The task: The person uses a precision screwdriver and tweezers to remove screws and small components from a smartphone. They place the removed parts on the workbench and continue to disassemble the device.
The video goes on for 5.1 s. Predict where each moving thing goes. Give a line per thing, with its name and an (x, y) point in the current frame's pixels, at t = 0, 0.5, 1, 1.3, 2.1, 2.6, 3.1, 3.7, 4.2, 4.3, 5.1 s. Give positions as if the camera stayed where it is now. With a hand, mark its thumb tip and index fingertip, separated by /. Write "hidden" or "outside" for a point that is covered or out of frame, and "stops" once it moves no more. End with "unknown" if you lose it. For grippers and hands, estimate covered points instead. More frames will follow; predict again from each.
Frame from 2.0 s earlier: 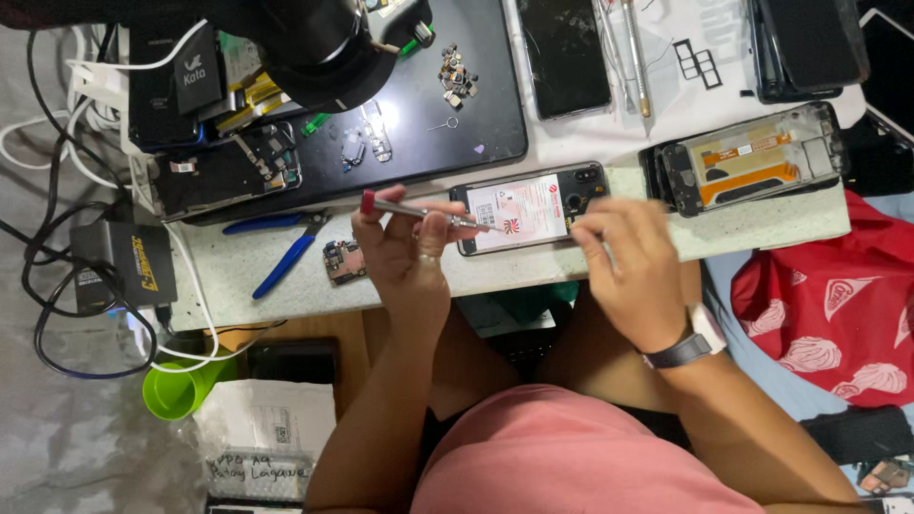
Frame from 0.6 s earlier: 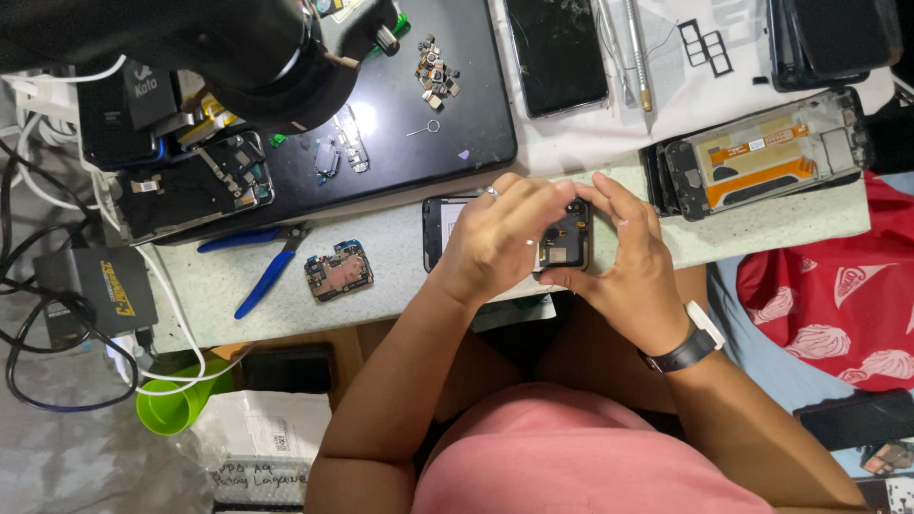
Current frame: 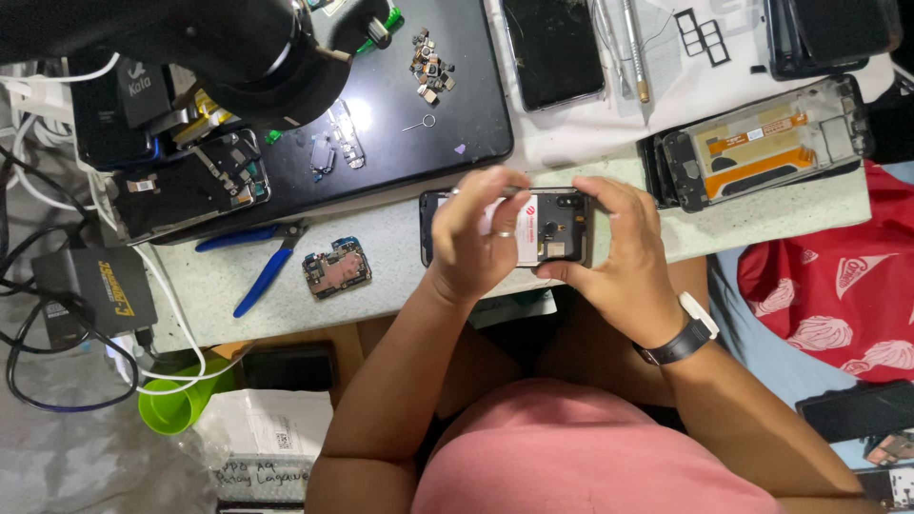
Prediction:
precision screwdriver with red cap: (531, 190) (544, 204) (548, 205) hidden hidden (525, 192) (515, 188) (484, 174) (482, 175) (478, 171) hidden
left hand: (526, 193)/(502, 176) (550, 212)/(523, 196) (546, 214)/(533, 200) (545, 216)/(534, 201) (555, 220)/(568, 200) (526, 194)/(492, 182) (521, 189)/(480, 167) (503, 175)/(449, 149) (505, 175)/(450, 149) (504, 174)/(448, 147) (521, 188)/(532, 156)
right hand: (539, 273)/(585, 182) (538, 272)/(593, 182) (538, 272)/(592, 181) (538, 271)/(591, 182) (543, 270)/(590, 183) (538, 270)/(590, 181) (539, 268)/(578, 186) (545, 200)/(551, 196) (548, 192)/(558, 192) (561, 177)/(569, 172) (544, 244)/(553, 197)

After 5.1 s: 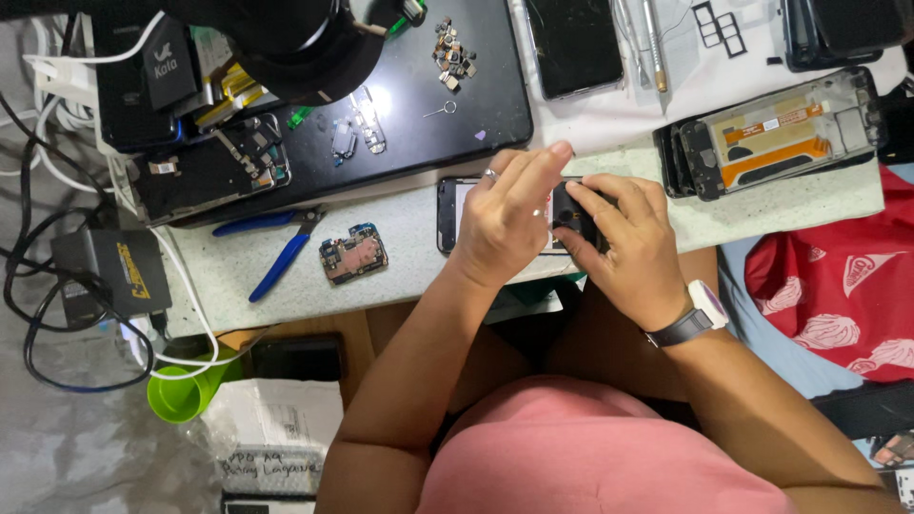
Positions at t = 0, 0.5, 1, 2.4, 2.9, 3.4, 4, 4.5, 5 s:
left hand: (542, 176)/(557, 140) (544, 176)/(549, 156) (545, 171)/(525, 156) (575, 189)/(559, 173) (620, 172)/(655, 115) (618, 162)/(641, 110) (614, 163)/(645, 109) (612, 166)/(648, 113) (614, 166)/(652, 113)
right hand: (561, 233)/(572, 185) (560, 232)/(573, 184) (559, 231)/(573, 183) (576, 226)/(651, 152) (579, 224)/(654, 154) (572, 223)/(640, 153) (575, 221)/(649, 149) stops

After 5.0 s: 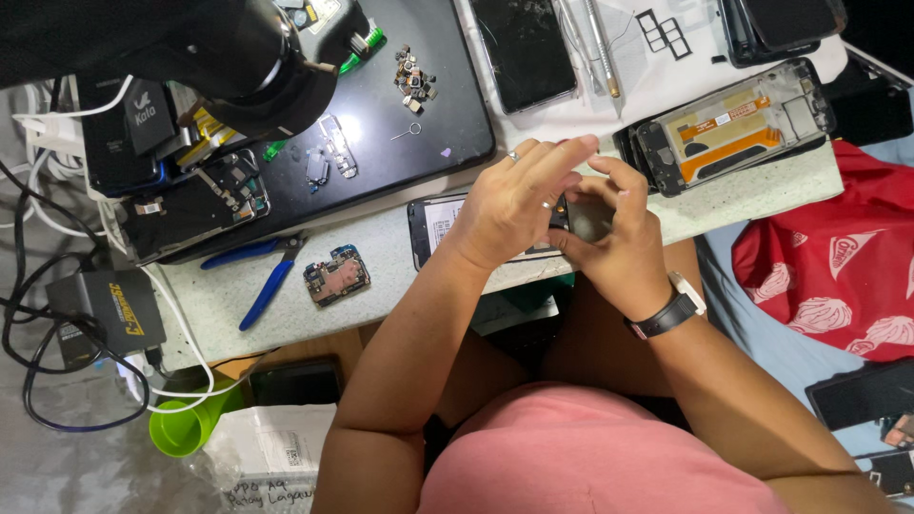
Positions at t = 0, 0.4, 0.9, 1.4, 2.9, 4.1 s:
left hand: (566, 180)/(585, 131) (585, 167)/(605, 124) (577, 192)/(618, 142) (580, 194)/(608, 142) (589, 182)/(619, 144) (570, 164)/(541, 113)
right hand: (544, 235)/(600, 162) (553, 236)/(610, 164) (563, 235)/(626, 154) (584, 205)/(612, 154) (593, 194)/(622, 148) (579, 183)/(612, 147)

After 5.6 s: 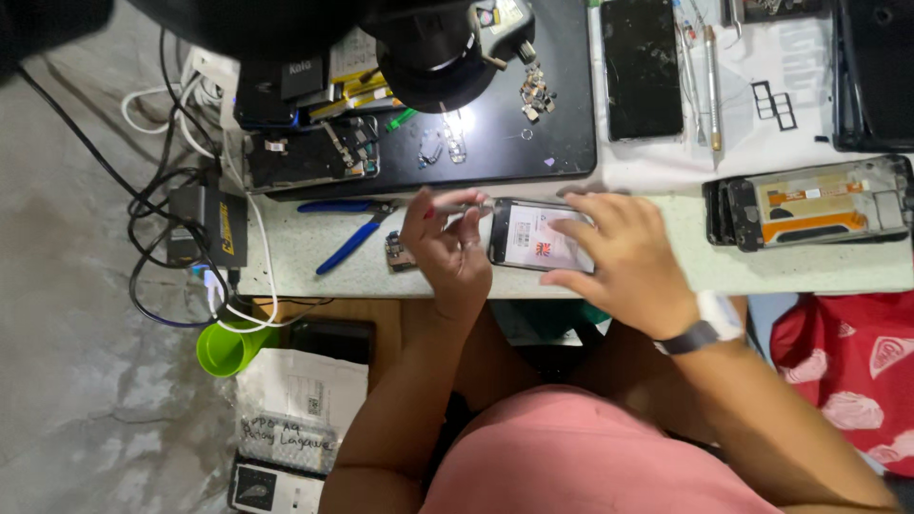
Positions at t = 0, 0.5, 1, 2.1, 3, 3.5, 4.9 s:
precision screwdriver with red cap: (457, 208) (497, 209) (505, 212) hidden hidden hidden (517, 196)
opened smartphone with white battery: (568, 240) (595, 252) (600, 247) (622, 257) (630, 253) (628, 251) (611, 241)
left hand: (475, 212)/(423, 189) (505, 215)/(481, 184) (511, 218)/(490, 190) (560, 214)/(580, 181) (540, 212)/(555, 170) (544, 215)/(553, 173) (531, 206)/(496, 165)
right hand: (553, 279)/(564, 226) (558, 260)/(558, 228) (550, 231)/(544, 217) (555, 235)/(558, 225) (550, 231)/(551, 220) (548, 232)/(549, 223) (542, 227)/(547, 212)

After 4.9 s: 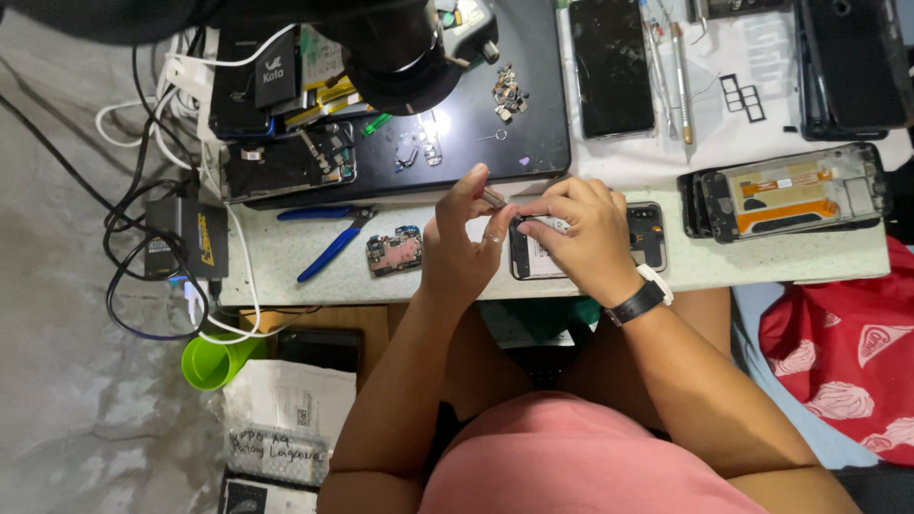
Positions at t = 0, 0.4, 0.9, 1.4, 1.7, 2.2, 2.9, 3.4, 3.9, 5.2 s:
precision screwdriver with red cap: (496, 200) (497, 219) (495, 211) (494, 204) hidden hidden hidden hidden hidden (499, 216)
left hand: (510, 209)/(473, 170) (511, 234)/(487, 197) (518, 238)/(512, 209) (512, 214)/(487, 169) (521, 238)/(536, 212) (533, 242)/(560, 216) (537, 231)/(541, 203) (539, 234)/(552, 209) (539, 244)/(553, 202) (521, 227)/(489, 187)
right hand: (522, 229)/(526, 215) (531, 220)/(535, 214) (530, 221)/(535, 213) (527, 241)/(530, 231) (529, 238)/(535, 225) (535, 235)/(541, 223) (534, 244)/(538, 234) (536, 240)/(538, 226) (536, 245)/(537, 228) (535, 238)/(528, 224)

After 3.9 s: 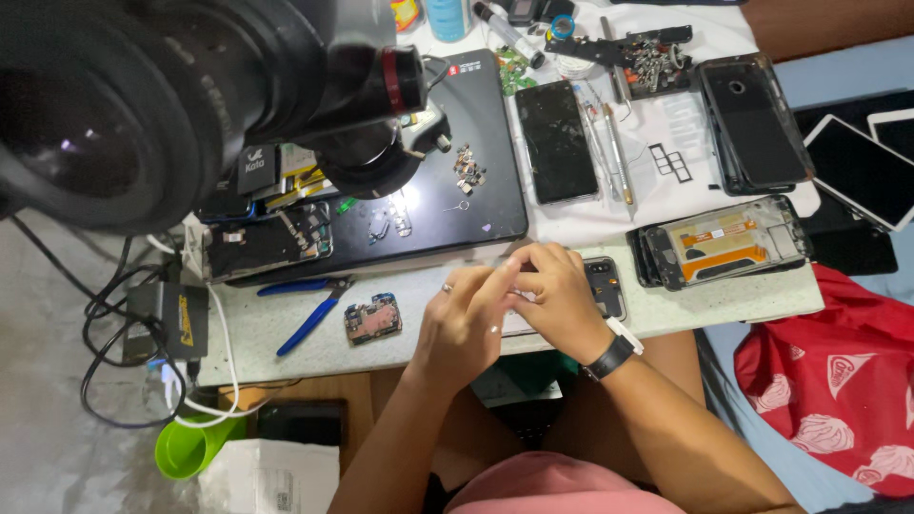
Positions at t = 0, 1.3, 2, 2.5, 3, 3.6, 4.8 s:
precision screwdriver with red cap: hidden (463, 279) (448, 284) (430, 296) (428, 293) (449, 287) hidden
opened smartphone with white battery: (557, 296) (545, 295) (549, 290) (549, 290) (549, 290) (539, 267) (539, 267)
left hand: (502, 302)/(507, 265) (486, 286)/(451, 253) (469, 289)/(434, 260) (449, 300)/(388, 280) (446, 296)/(390, 271) (461, 294)/(431, 266) (486, 289)/(481, 261)
right hand: (504, 300)/(502, 284) (501, 294)/(493, 282) (508, 281)/(498, 276) (673, 95)/(682, 103) (642, 102)/(655, 94) (513, 305)/(510, 271) (512, 304)/(503, 275)

